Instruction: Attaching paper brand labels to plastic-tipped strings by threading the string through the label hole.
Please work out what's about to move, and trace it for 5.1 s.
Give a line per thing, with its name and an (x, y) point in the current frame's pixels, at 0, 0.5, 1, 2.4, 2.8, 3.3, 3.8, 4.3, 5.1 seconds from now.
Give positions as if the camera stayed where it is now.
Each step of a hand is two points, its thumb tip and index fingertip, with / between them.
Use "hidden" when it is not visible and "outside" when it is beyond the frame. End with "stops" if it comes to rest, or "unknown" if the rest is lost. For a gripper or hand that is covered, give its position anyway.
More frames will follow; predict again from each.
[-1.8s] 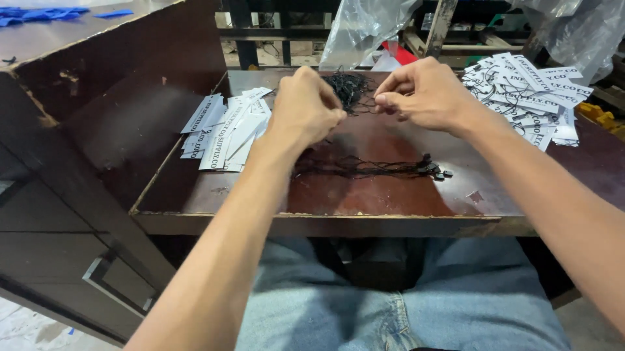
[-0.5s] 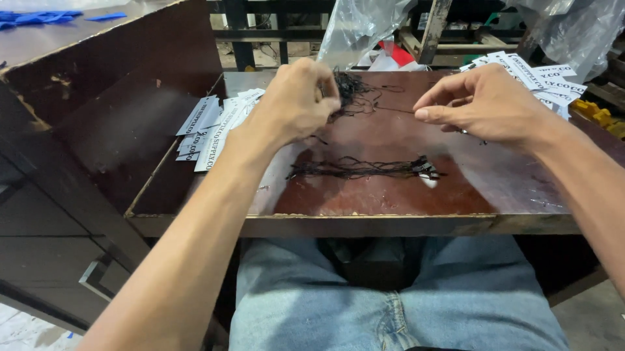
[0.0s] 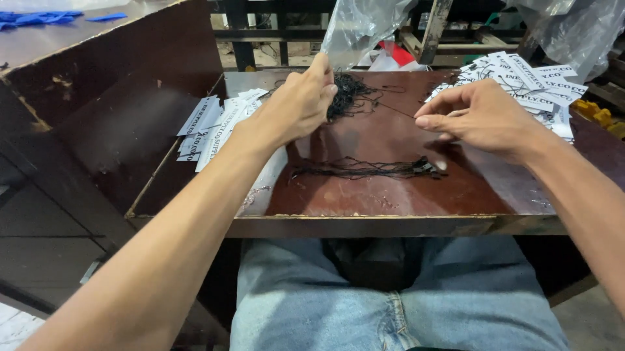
black plastic-tipped string: (385, 106) (372, 115) (360, 132) (378, 108) (373, 128) (360, 163) hidden hidden hidden
black plastic-tipped string: hidden hidden hidden hidden hidden hidden hidden (371, 92) (358, 97)
left hand: (333, 88)/(325, 89) (319, 108)/(316, 106) (317, 149)/(308, 150) (328, 103)/(327, 104) (317, 136)/(317, 134) (296, 124)/(298, 127) (307, 106)/(314, 112) (367, 85)/(372, 91) (362, 107)/(350, 108)
right hand: (420, 125)/(415, 127) (432, 123)/(429, 125) (404, 116)/(400, 124) (432, 104)/(435, 102) (432, 131)/(427, 124) (416, 140)/(412, 142) (394, 123)/(390, 116) (366, 109)/(354, 91) (364, 86)/(367, 82)

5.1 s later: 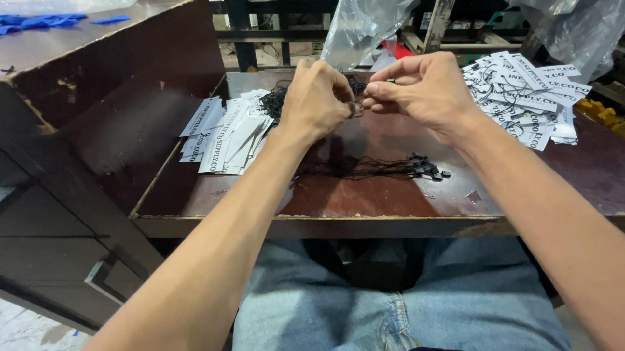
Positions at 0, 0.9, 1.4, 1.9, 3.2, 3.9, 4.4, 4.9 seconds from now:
black plastic-tipped string: (359, 99) (367, 98) (375, 108) (374, 108) (383, 131) (404, 125) (390, 109) (369, 160)
left hand: (363, 110)/(351, 110) (344, 88)/(326, 109) (348, 109)/(332, 119) (324, 122)/(325, 114) (340, 110)/(349, 94) (401, 147)/(396, 101) (353, 117)/(351, 114) (323, 166)/(327, 162)
right hand: (365, 89)/(368, 85) (389, 109)/(390, 103) (402, 114)/(402, 112) (414, 112)/(414, 111) (430, 116)/(432, 114) (424, 99)/(425, 97) (429, 100)/(429, 100) (412, 159)/(410, 165)

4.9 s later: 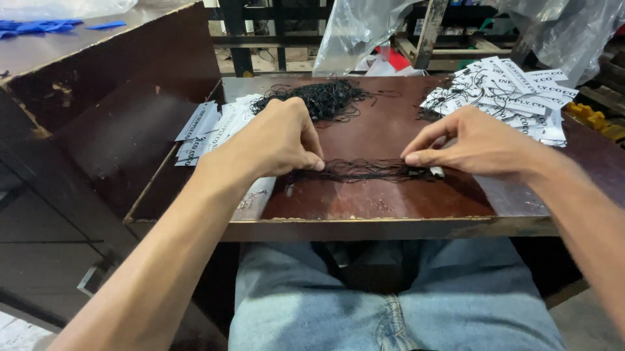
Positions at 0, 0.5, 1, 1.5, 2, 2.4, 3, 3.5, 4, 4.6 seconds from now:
black plastic-tipped string: (385, 94) (385, 94) (380, 94) (382, 99) (388, 103) (379, 109) (373, 100) (364, 158) (360, 162) hidden
black plastic-tipped string: hidden hidden hidden hidden hidden hidden hidden hidden (358, 98) (369, 110)
left hand: (319, 167)/(322, 164) (295, 132)/(307, 124) (294, 124)/(303, 124) (303, 98)/(315, 108) (390, 110)/(389, 87) (388, 118)/(385, 121) (332, 100)/(332, 101) (319, 164)/(315, 166) (305, 141)/(289, 152) (326, 141)/(315, 154)
right hand: (406, 160)/(403, 167) (408, 145)/(407, 154) (385, 94)/(382, 89) (407, 91)/(407, 100) (386, 94)/(371, 91) (382, 102)/(369, 101) (412, 100)/(412, 113) (410, 156)/(409, 162) (363, 100)/(357, 92) (387, 117)/(386, 115)

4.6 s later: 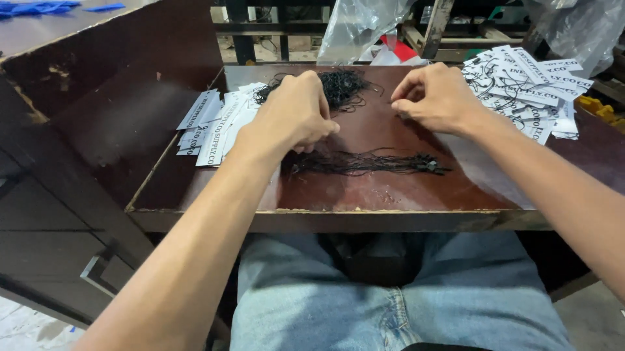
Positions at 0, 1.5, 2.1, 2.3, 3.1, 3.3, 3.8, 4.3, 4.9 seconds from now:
black plastic-tipped string: (376, 99) (377, 128) (376, 151) (371, 153) hidden hidden hidden hidden hidden
black plastic-tipped string: hidden hidden hidden hidden (362, 98) (370, 101) (387, 115) (395, 115) (390, 113)
left hand: (331, 131)/(321, 144) (302, 130)/(315, 134) (303, 151)/(317, 156) (310, 140)/(316, 149) (314, 142)/(317, 154) (315, 142)/(319, 152) (372, 125)/(377, 91) (367, 120)/(381, 121) (340, 116)/(338, 112)
right hand: (395, 107)/(393, 105) (446, 134)/(438, 128) (440, 143)/(433, 148) (429, 119)/(424, 118) (367, 94)/(370, 98) (386, 96)/(385, 102) (409, 135)/(408, 125) (417, 121)/(418, 115) (442, 126)/(444, 116)

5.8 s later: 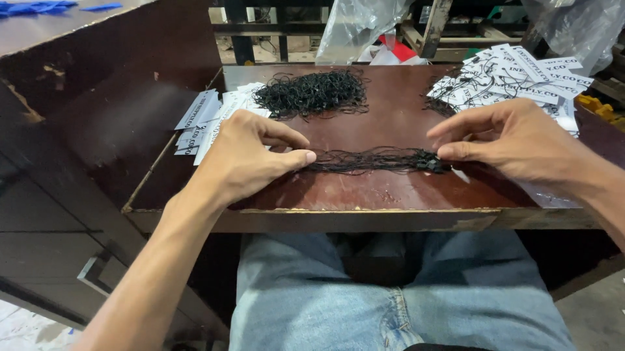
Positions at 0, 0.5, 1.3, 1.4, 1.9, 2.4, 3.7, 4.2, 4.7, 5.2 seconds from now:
black plastic-tipped string: hidden hidden (368, 93) (373, 94) (344, 103) (360, 102) (368, 103) (360, 102) (367, 99) (371, 103)
left hand: (313, 155)/(311, 149) (305, 155)/(308, 157) (302, 132)/(307, 116) (310, 122)/(316, 113) (325, 101)/(327, 110) (327, 105)/(329, 112) (332, 103)/(333, 113) (333, 106)/(335, 115) (333, 107)/(334, 116) (351, 110)/(366, 70)
right hand: (442, 157)/(427, 140) (377, 101)/(372, 101) (385, 83)/(386, 91) (395, 87)/(393, 95) (349, 102)/(346, 91) (378, 103)/(372, 100) (393, 99)/(390, 101) (372, 102)/(372, 95) (382, 91)/(383, 92) (385, 105)/(376, 106)

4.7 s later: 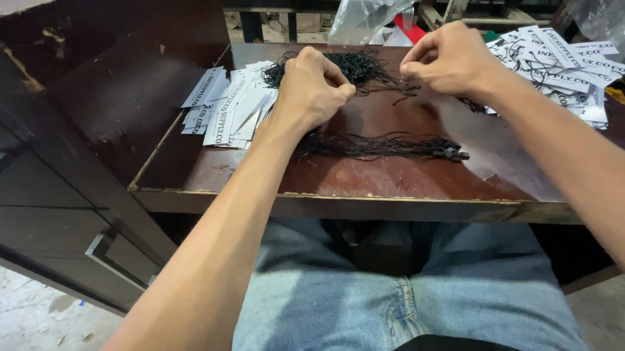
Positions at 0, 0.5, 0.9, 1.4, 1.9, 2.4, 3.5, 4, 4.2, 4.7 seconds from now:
black plastic-tipped string: (385, 81) (391, 85) (409, 75) (396, 95) (395, 125) (387, 143) hidden hidden hidden hidden
black plastic-tipped string: hidden hidden hidden hidden hidden (397, 89) (390, 79) (402, 88) (408, 93) (434, 84)
left hand: (348, 88)/(349, 98) (368, 93)/(386, 49) (380, 83)/(390, 79) (340, 95)/(346, 89) (330, 133)/(333, 129) (333, 143)/(333, 140) (339, 124)/(332, 133) (357, 109)/(351, 115) (377, 90)/(383, 64) (346, 84)/(344, 68)
right hand: (401, 73)/(402, 75) (406, 87)/(396, 88) (433, 68)/(429, 70) (455, 103)/(449, 103) (467, 124)/(455, 127) (452, 120)/(444, 133) (405, 76)/(405, 79) (428, 92)/(434, 102) (429, 98)/(439, 113) (485, 90)/(497, 96)

